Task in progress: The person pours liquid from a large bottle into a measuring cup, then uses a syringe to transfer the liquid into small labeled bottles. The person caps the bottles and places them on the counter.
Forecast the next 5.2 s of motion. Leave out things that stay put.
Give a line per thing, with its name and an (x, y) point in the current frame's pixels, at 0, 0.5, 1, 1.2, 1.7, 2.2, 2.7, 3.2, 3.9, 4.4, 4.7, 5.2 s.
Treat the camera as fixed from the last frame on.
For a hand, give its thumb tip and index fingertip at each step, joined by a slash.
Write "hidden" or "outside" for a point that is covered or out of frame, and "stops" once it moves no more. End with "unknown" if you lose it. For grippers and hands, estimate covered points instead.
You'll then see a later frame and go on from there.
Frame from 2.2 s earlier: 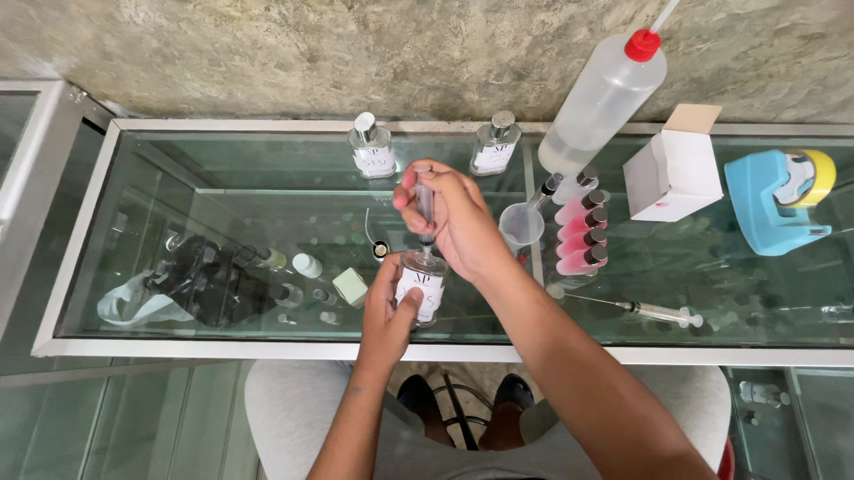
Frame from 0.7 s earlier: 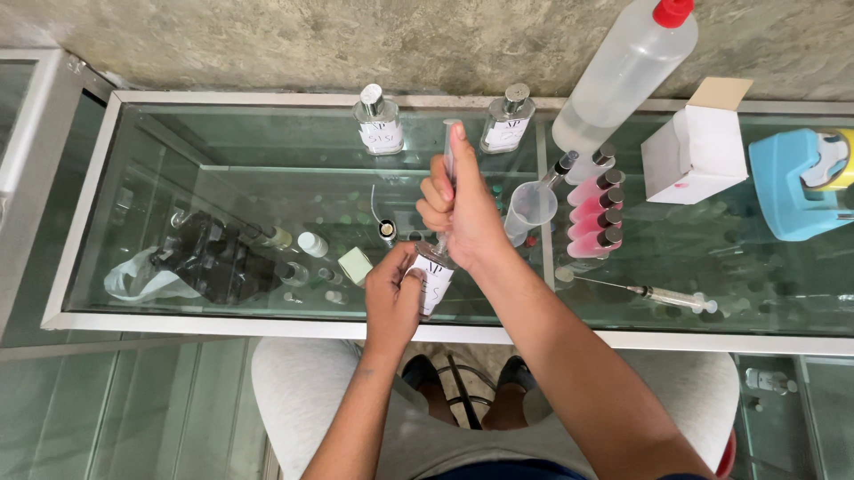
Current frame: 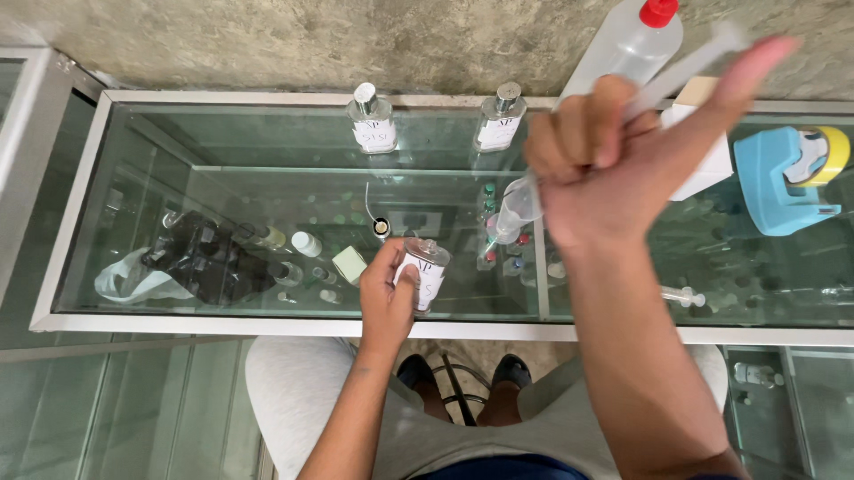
clear plastic syringe with needle: (598, 133) (582, 156) (553, 168) (548, 174) (646, 152) (592, 312) (535, 306) (528, 285) (538, 279) stops
glass perfume bottle with white label: (422, 273) (426, 271) (427, 271) (427, 271) (428, 270) (428, 262) (435, 255) stops
silver spray cap with dip tube: (382, 228) (382, 228) (382, 228) (382, 228) (382, 228) (382, 228) (382, 228) (382, 228) (382, 228) (382, 228) (379, 226) (334, 270)
left hand: (413, 261)/(424, 249) (416, 261)/(428, 248) (418, 260)/(430, 250) (417, 261)/(430, 249) (419, 259)/(431, 248) (419, 263)/(425, 237) (430, 261)/(431, 233) (435, 257)/(435, 230) (440, 265)/(435, 233) (372, 246)/(353, 217) (391, 236)/(382, 213) (361, 286)/(350, 249)
right hand: (765, 89)/(623, 163) (692, 105)/(586, 177) (604, 105)/(562, 177) (562, 129)/(557, 170) (698, 132)/(654, 165) (600, 323)/(568, 332) (520, 316)/(521, 321) (505, 297)/(497, 294) (451, 273)/(460, 223) (443, 273)/(458, 234) stops

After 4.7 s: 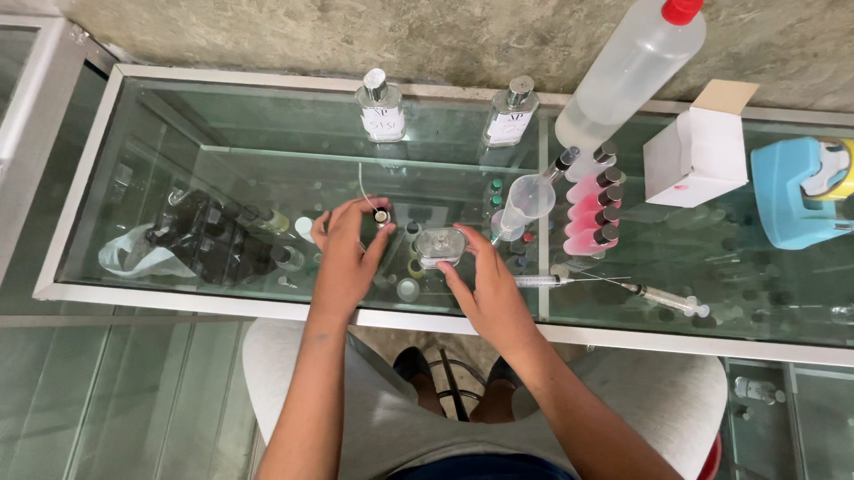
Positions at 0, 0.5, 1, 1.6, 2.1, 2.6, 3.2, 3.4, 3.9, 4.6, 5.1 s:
silver spray cap with dip tube: (382, 216) (332, 258) (367, 271) (431, 235) (456, 237) (451, 239) (449, 241) (447, 244) (447, 236) stops
left hand: (393, 227)/(385, 203) (359, 275)/(350, 237) (384, 280)/(397, 252) (446, 246)/(424, 233) (466, 252)/(477, 222) (461, 249)/(462, 212) (456, 245)/(453, 217) (472, 244)/(455, 228) (452, 244)/(466, 237) (463, 242)/(460, 228) (479, 242)/(447, 250)

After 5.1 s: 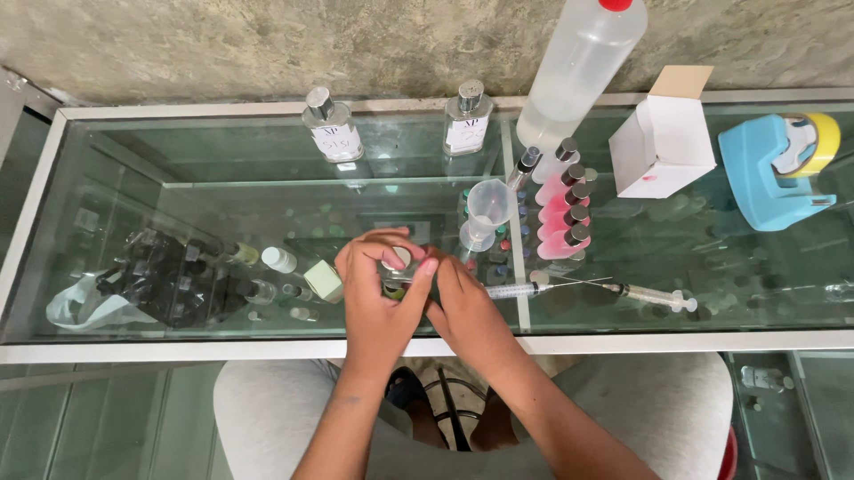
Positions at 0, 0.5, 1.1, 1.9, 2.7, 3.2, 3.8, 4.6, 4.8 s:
glass perfume bottle with white label: (400, 272) (409, 270) (409, 262) (408, 262) (409, 262) (405, 255) (412, 151) (411, 125) (410, 117)
silver spray cap with dip tube: (396, 260) (396, 264) (398, 260) (395, 266) (398, 258) (394, 257) (400, 128) (397, 101) (396, 94)
left hand: (435, 262)/(402, 274) (412, 255)/(403, 247) (401, 270)/(408, 246) (408, 273)/(395, 257) (401, 273)/(410, 264) (393, 286)/(409, 256) (391, 163)/(393, 133) (467, 131)/(473, 59) (474, 143)/(487, 96)

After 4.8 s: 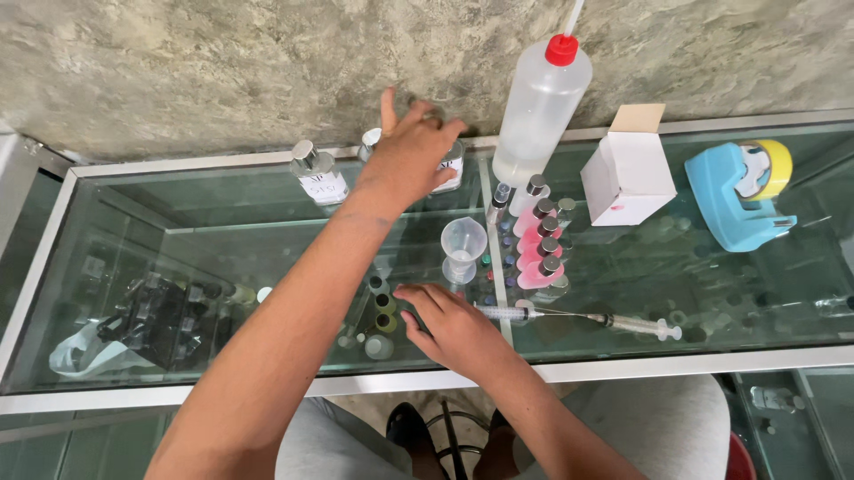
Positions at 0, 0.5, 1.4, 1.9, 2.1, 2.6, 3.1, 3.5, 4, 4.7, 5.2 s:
clear plastic syringe with needle: (503, 313) (503, 313) (503, 313) (503, 313) (503, 313) (503, 313) (503, 313) (498, 310) (487, 310) (581, 181) (411, 209)
glass perfume bottle with white label: (447, 167) (431, 194) (439, 175) (441, 175) (441, 174) (435, 168) stops
clear plastic measuring cup: (462, 248) (462, 248) (462, 248) (462, 248) (462, 248) (462, 248) (462, 248) (459, 247) (426, 265) (395, 284) (384, 283)
left hand: (450, 179)/(459, 136) (446, 186)/(421, 154) (446, 171)/(435, 141) (438, 172)/(446, 145) (437, 175)/(446, 145) (450, 161)/(472, 146) (444, 293)/(445, 220) (460, 276)/(461, 240) (429, 297)/(426, 264) (392, 316)/(401, 283) (382, 320)/(384, 281)
right hand: (407, 317)/(400, 294) (408, 318)/(398, 295) (408, 317)/(399, 295) (407, 320)/(397, 297) (407, 320)/(397, 297) (405, 315)/(395, 297) (464, 340)/(450, 335) (483, 326)/(468, 306) (467, 317)/(458, 299) (632, 157)/(604, 146) (416, 175)/(398, 178)

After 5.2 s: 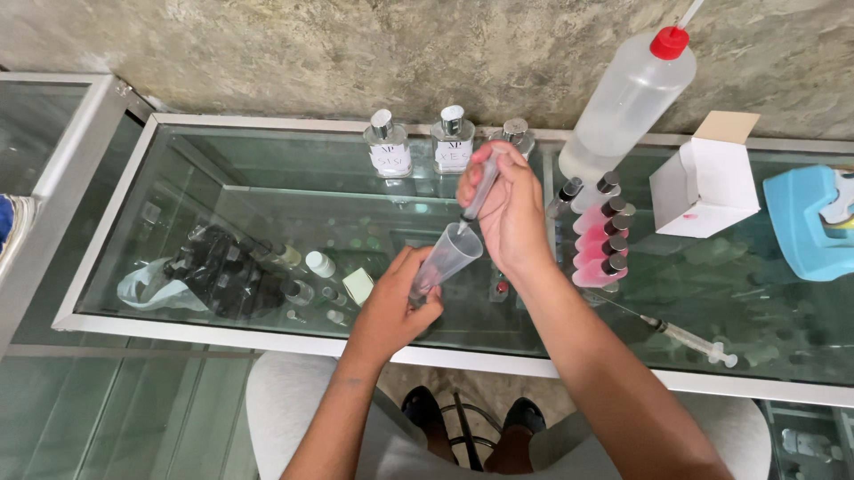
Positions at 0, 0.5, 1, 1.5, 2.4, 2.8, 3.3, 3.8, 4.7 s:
clear plastic syringe with needle: (482, 191) (502, 198) (499, 196) (495, 198) (505, 205) (509, 209) (515, 210) (522, 206) (526, 209)
clear plastic measuring cup: (446, 260) (459, 258) (458, 257) (457, 256) (460, 258) stops
right hand: (499, 156)/(479, 157) (521, 172)/(516, 177) (510, 164)/(506, 170) (511, 158)/(496, 159) (536, 150)/(504, 163) (545, 147)/(507, 171) (556, 143)/(520, 194) (588, 141)/(538, 199) (581, 149)/(553, 205)

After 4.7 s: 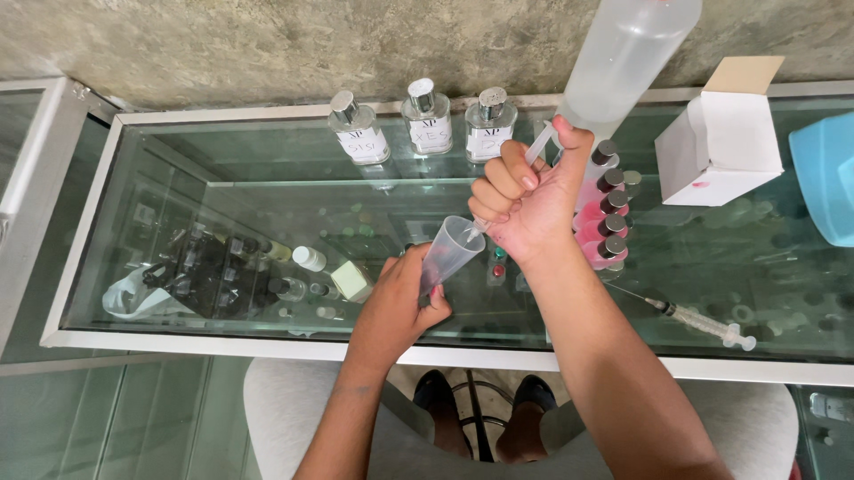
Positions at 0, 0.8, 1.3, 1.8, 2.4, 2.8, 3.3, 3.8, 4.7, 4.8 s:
clear plastic syringe with needle: (504, 195) (504, 195) (503, 194) (484, 185) (487, 181) (487, 183) (488, 186) (495, 194) (509, 195) (511, 195)
right hand: (563, 119)/(537, 186) (535, 143)/(533, 175) (526, 153)/(527, 171) (500, 147)/(492, 153) (502, 139)/(489, 140) (504, 133)/(490, 137) (508, 127)/(480, 118) (531, 122)/(491, 136) (580, 121)/(527, 190) (585, 120)/(531, 189)

